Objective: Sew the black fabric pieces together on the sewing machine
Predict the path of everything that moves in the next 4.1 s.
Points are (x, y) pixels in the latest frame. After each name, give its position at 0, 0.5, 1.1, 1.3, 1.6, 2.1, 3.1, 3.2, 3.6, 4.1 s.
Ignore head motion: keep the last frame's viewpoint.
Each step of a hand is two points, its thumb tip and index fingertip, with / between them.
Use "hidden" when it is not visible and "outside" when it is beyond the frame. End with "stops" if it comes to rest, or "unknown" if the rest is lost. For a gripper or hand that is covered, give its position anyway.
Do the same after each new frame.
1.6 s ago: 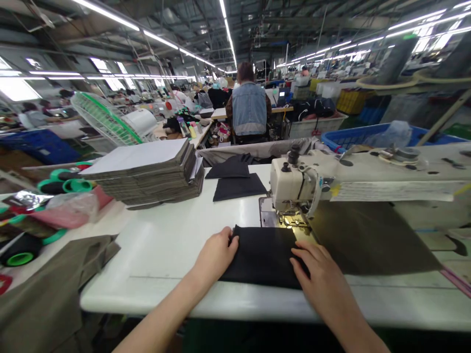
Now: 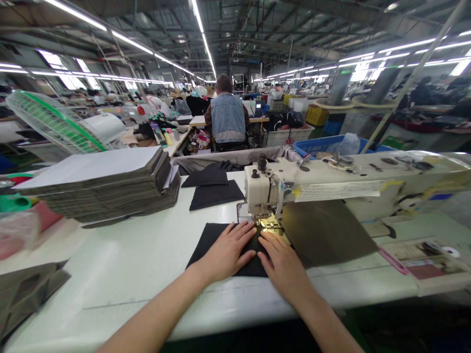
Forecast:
black fabric piece: (228, 249) (226, 247) (224, 219) (222, 213) (221, 212) (210, 222) (230, 253) (231, 253) (232, 250) (229, 246)
right hand: (263, 252)/(257, 240) (271, 265)/(261, 256) (263, 241)/(258, 238) (263, 241)/(258, 238) (265, 246)/(260, 242) (266, 254)/(262, 245) (254, 257)/(248, 241) (263, 259)/(256, 244) (266, 255)/(257, 242) (266, 254)/(258, 242)

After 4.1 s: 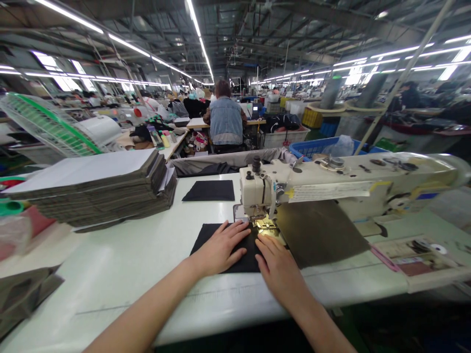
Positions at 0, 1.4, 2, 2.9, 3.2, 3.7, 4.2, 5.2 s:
black fabric piece: (225, 248) (220, 220) (218, 214) (211, 202) stops
black fabric piece: hidden (315, 224) (315, 226) (273, 271) (246, 300) (241, 260) (242, 260) (228, 256)
left hand: (244, 251)/(252, 232) (244, 239)/(256, 238) (242, 230)/(253, 229) (243, 303)/(259, 302) (209, 326)/(230, 319) (213, 259)/(215, 262) (216, 253)/(213, 257) (249, 261)/(257, 240)
right hand: (261, 255)/(254, 243) (324, 242)/(327, 242) (321, 239)/(320, 237) (276, 341)/(261, 304) (281, 341)/(269, 330) (269, 261)/(263, 257) (273, 258)/(266, 256) (261, 252)/(252, 246)

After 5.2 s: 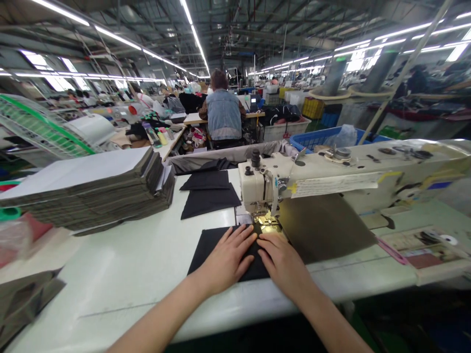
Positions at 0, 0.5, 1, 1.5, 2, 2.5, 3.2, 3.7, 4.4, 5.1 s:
black fabric piece: (210, 201) (210, 201) (210, 201) (210, 201) (210, 201) (206, 210) (201, 204) stops
black fabric piece: (230, 254) (227, 249) (223, 245) (219, 217) (216, 216) (191, 224) (190, 234) (216, 244) (227, 262) (229, 258)
left hand: (252, 259)/(259, 237) (248, 253)/(257, 233) (246, 279)/(266, 271) (239, 236)/(255, 234) (235, 229)/(250, 216) (218, 211)/(223, 213) (213, 226)/(223, 219) (197, 233)/(184, 209) (237, 262)/(241, 240) (247, 258)/(254, 237)
right hand: (264, 250)/(254, 243) (262, 246)/(252, 239) (268, 267)/(261, 263) (259, 241)/(255, 238) (262, 250)/(259, 245) (263, 249)/(259, 246) (263, 249)/(257, 246) (273, 248)/(265, 239) (259, 265)/(253, 249) (259, 258)/(254, 247)

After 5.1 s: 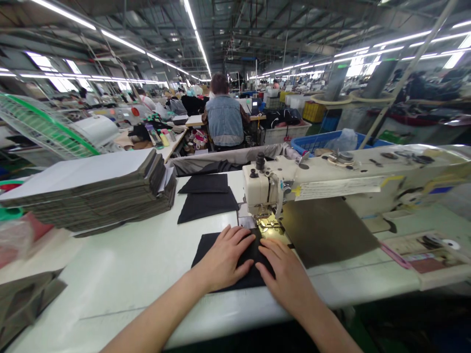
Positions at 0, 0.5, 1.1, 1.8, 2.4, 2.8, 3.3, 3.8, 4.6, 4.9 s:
black fabric piece: (233, 259) (231, 250) (230, 247) (229, 241) (225, 225) (220, 219) (220, 219) (217, 220) (218, 220) (223, 223)
black fabric piece: hidden hidden hidden (326, 228) (327, 227) (327, 226) (323, 218) (325, 220) (330, 232) (329, 232)
left hand: (250, 260)/(258, 238) (249, 253)/(259, 231) (248, 253)/(261, 236) (251, 271)/(267, 264) (244, 244)/(260, 240) (244, 230)/(257, 228) (243, 231)/(256, 225) (241, 233)/(253, 226) (239, 240)/(249, 231) (243, 240)/(254, 232)
right hand: (263, 260)/(257, 248) (262, 252)/(257, 241) (272, 260)/(266, 246) (315, 261)/(311, 266) (312, 253)/(307, 248) (312, 250)/(314, 255) (335, 232)/(335, 235) (349, 239)/(353, 248) (325, 240)/(327, 238) (327, 241)/(325, 237)

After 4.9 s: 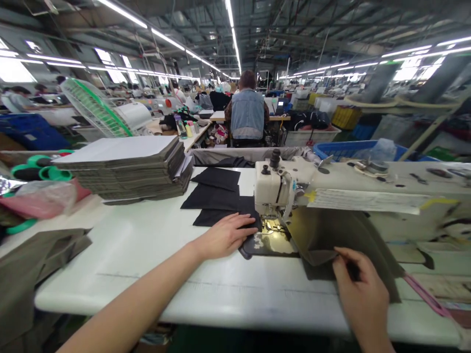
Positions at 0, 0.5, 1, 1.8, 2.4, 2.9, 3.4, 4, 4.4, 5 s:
black fabric piece: (211, 198) (211, 198) (211, 198) (211, 198) (211, 198) (211, 198) (211, 198) (217, 169) hidden hidden
black fabric piece: (228, 216) (228, 217) (228, 215) (227, 212) (227, 209) (226, 208) (227, 209) (226, 184) hidden hidden
black fabric piece: (342, 248) (338, 243) (338, 242) (340, 242) (340, 242) (340, 242) (339, 242) (341, 244) (338, 247) (250, 295)
black fabric piece: (218, 178) (218, 178) (218, 178) (218, 178) (218, 178) (218, 178) (218, 178) (218, 160) hidden hidden
left hand: (245, 237)/(258, 231) (251, 244)/(263, 233) (253, 240)/(263, 231) (252, 238)/(262, 228) (252, 238)/(262, 224) (252, 238)/(261, 222) (253, 237)/(261, 221) (227, 195)/(222, 183) (270, 271)/(283, 246) (197, 322)/(234, 320)
right hand: (337, 257)/(336, 253) (332, 254)/(332, 251) (333, 255)/(333, 253) (334, 254)/(331, 253) (334, 254)/(332, 252) (335, 253)/(332, 251) (333, 253)/(332, 251) (332, 255)/(333, 253) (318, 271)/(315, 269) (292, 341)/(261, 314)

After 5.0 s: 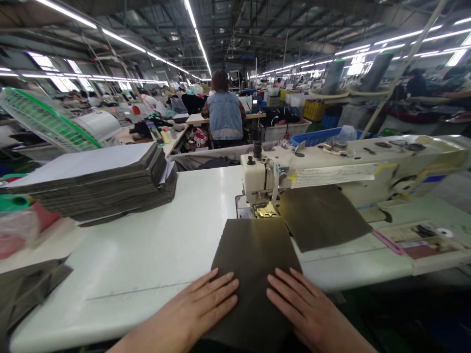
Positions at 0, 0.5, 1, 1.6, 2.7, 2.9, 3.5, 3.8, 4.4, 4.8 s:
black fabric piece: (254, 279) (242, 247) (240, 252) (240, 252) (232, 244) (232, 241) (228, 236) (225, 233) (220, 205) (219, 205)
left hand: (207, 319)/(243, 304) (219, 235)/(217, 252) (213, 241)/(212, 252) (211, 241)/(210, 248) (253, 254)/(260, 228) (251, 250)/(258, 225) (250, 251)/(261, 234) (251, 262)/(267, 256) (240, 221)/(255, 218) (239, 220)/(251, 209)
right hand: (296, 310)/(266, 293) (275, 254)/(274, 223) (270, 244)/(264, 240) (266, 241)/(261, 238) (263, 242)/(256, 233) (262, 237)/(256, 230) (266, 243)/(258, 237) (269, 257)/(261, 250) (261, 234)/(257, 230) (265, 241)/(262, 238)

